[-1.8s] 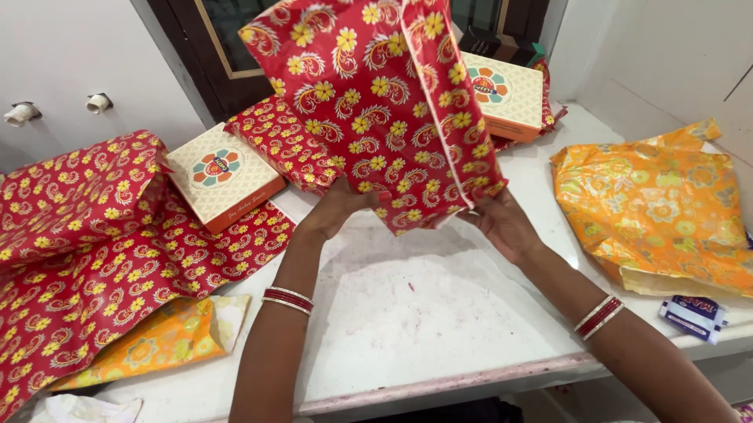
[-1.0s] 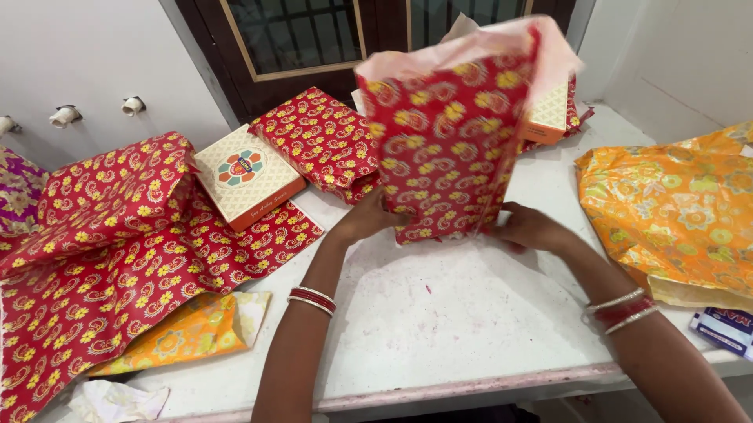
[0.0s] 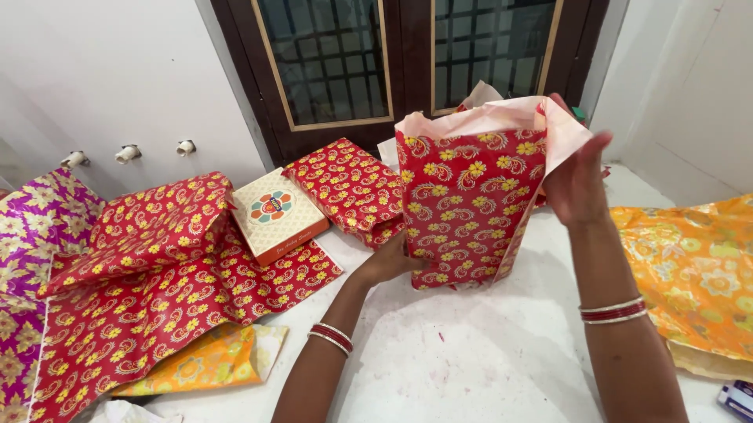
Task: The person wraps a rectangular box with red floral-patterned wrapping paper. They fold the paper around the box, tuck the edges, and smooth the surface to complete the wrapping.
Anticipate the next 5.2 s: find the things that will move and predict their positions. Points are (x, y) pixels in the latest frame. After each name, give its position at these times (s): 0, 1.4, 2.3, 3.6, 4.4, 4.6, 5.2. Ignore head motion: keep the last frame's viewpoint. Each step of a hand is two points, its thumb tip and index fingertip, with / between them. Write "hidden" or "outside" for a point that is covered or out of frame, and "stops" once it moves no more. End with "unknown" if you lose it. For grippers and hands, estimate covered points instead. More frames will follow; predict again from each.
box wrapped in red floral paper: (473, 200) (472, 200) (479, 197) (488, 210) (485, 211) (481, 208) (471, 206)
left hand: (433, 268)/(426, 233) (445, 173)/(407, 146) (463, 178)/(410, 149) (451, 226)/(430, 178) (448, 226)/(430, 174) (447, 222)/(429, 174) (439, 210)/(419, 170)
right hand: (605, 136)/(553, 100) (551, 160)/(554, 143) (561, 132)/(598, 91) (555, 152)/(558, 143) (552, 133)/(594, 86) (546, 138)/(619, 90) (568, 131)/(573, 112)

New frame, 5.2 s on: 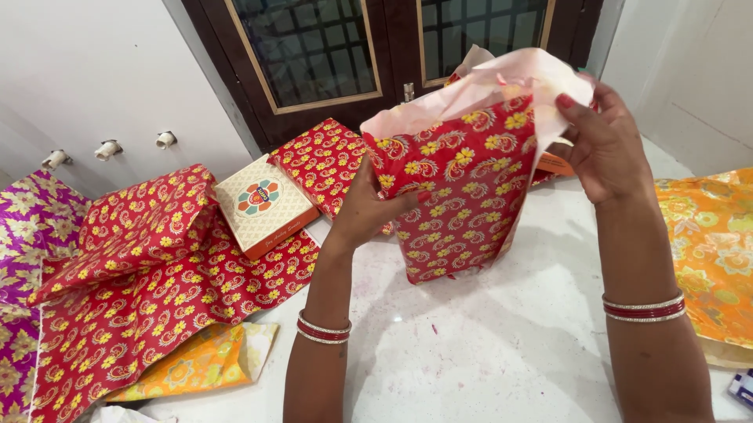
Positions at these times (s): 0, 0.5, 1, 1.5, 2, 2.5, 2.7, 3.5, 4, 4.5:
left hand: (423, 198)/(401, 153) (419, 201)/(399, 155) (421, 209)/(405, 159) (409, 165)/(403, 152) (404, 164)/(412, 151) (407, 168)/(412, 145) (414, 167)/(416, 146) (459, 183)/(458, 161) (520, 185)/(510, 148) (515, 191)/(512, 149)
right hand: (566, 99)/(573, 75) (549, 131)/(549, 91) (537, 146)/(530, 94) (524, 129)/(536, 113) (525, 115)/(520, 111) (522, 136)/(526, 105) (514, 131)/(532, 117) (532, 111)/(527, 119) (571, 97)/(540, 77) (538, 110)/(560, 64)

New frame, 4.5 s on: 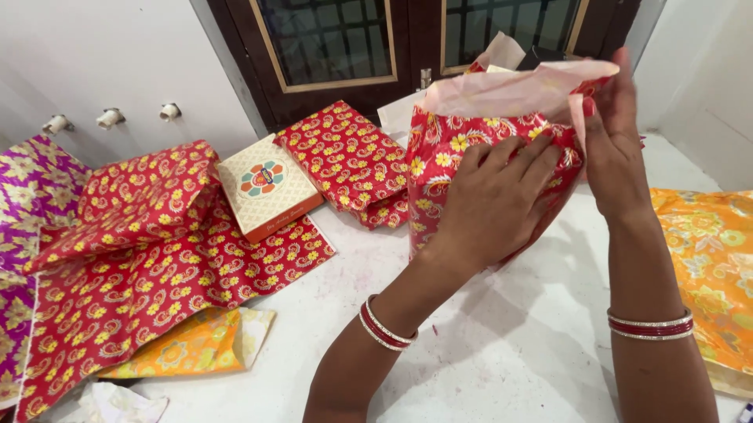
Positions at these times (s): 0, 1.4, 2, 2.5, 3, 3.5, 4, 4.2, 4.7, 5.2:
left hand: (551, 194)/(554, 147) (539, 176)/(528, 115) (521, 167)/(537, 123) (542, 178)/(559, 133) (550, 189)/(559, 152) (544, 193)/(551, 148) (543, 189)/(553, 146) (545, 191)/(550, 145) (535, 182)/(541, 149) (534, 169)/(530, 101)
right hand: (587, 105)/(617, 53) (541, 170)/(562, 149) (578, 145)/(594, 77) (564, 123)/(574, 101) (621, 87)/(631, 97) (594, 120)/(602, 112) (581, 128)/(602, 102) (570, 124)/(592, 121) (575, 162)/(563, 136) (566, 173)/(549, 154)

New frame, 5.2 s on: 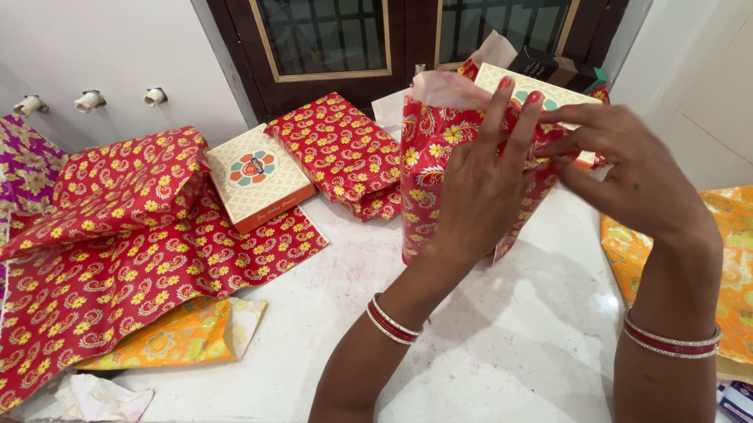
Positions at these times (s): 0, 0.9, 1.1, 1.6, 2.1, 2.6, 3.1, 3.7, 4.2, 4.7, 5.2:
box wrapped in red floral paper: (475, 180) (483, 184) (482, 185) (477, 184) (477, 189) (490, 195) stops
left hand: (529, 165)/(530, 98) (414, 89)/(386, 57) (442, 141)/(393, 100) (461, 158)/(450, 149) (451, 158)/(457, 154) (464, 170)/(460, 154) (458, 172)/(460, 163) (462, 172)/(466, 148) (460, 172)/(471, 159) (454, 172)/(467, 164) (458, 175)/(473, 165)
right hand: (560, 169)/(545, 150) (561, 169)/(549, 151) (557, 166)/(546, 150) (559, 162)/(550, 148) (573, 164)/(554, 149) (545, 162)/(547, 111) (535, 138)/(538, 120) (555, 152)/(561, 101) (524, 149)/(531, 96) (534, 126)/(540, 121) (599, 105)/(579, 115)

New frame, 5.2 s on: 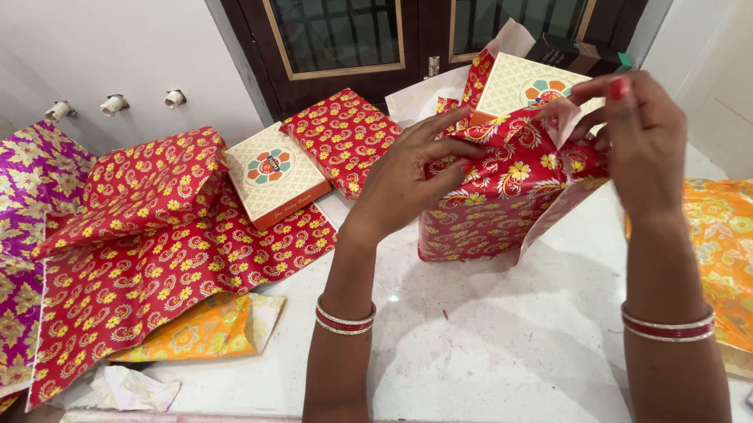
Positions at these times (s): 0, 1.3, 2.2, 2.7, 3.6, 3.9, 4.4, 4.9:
box wrapped in red floral paper: (497, 188) (501, 189) (497, 187) (495, 189) (495, 190) (492, 175) (512, 172) (527, 172)
left hand: (464, 167)/(481, 156) (474, 163)/(481, 156) (469, 162)/(480, 160) (461, 167)/(469, 163) (448, 154)/(463, 146) (437, 138)/(451, 138) (490, 139)/(471, 127) (493, 146)/(483, 110)
right hand: (612, 88)/(591, 100) (562, 138)/(560, 131) (555, 153)/(553, 138) (568, 190)/(562, 170) (554, 192)/(542, 173) (537, 184)/(538, 161) (547, 146)/(550, 118) (567, 135)/(564, 131)

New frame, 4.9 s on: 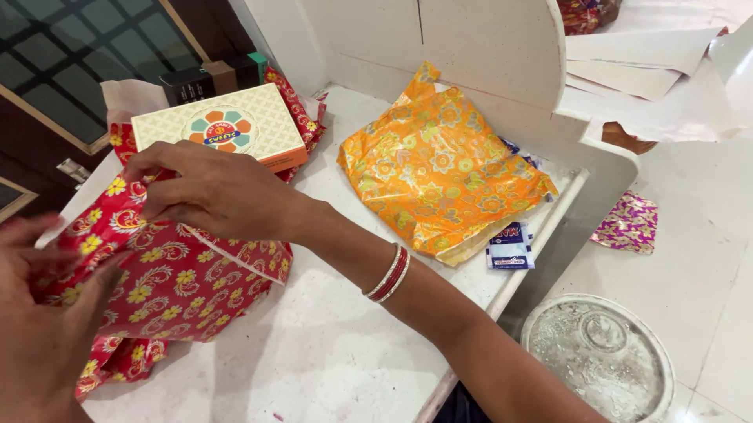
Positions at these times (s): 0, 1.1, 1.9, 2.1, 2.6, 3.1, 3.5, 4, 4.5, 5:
box wrapped in red floral paper: (171, 264) (190, 254) (216, 293) (218, 289) (206, 292) (203, 297) (204, 297) (211, 290) (206, 292) (203, 291)
left hand: (119, 264)/(57, 247) (120, 271)/(118, 243) (139, 359)/(98, 349) (151, 363)/(128, 348) (157, 362)/(94, 364) (155, 368)/(113, 355) (115, 395)/(92, 368) (97, 344)/(88, 334) (79, 374)/(54, 339) (125, 325)/(49, 332)
right hand: (156, 217)/(150, 215) (264, 257)/(229, 211) (212, 260)/(174, 232) (224, 254)/(183, 230) (224, 255)/(180, 239) (217, 245)/(180, 240) (220, 243)/(180, 234) (222, 248)/(180, 237) (226, 239)/(181, 227) (224, 242)/(190, 228)

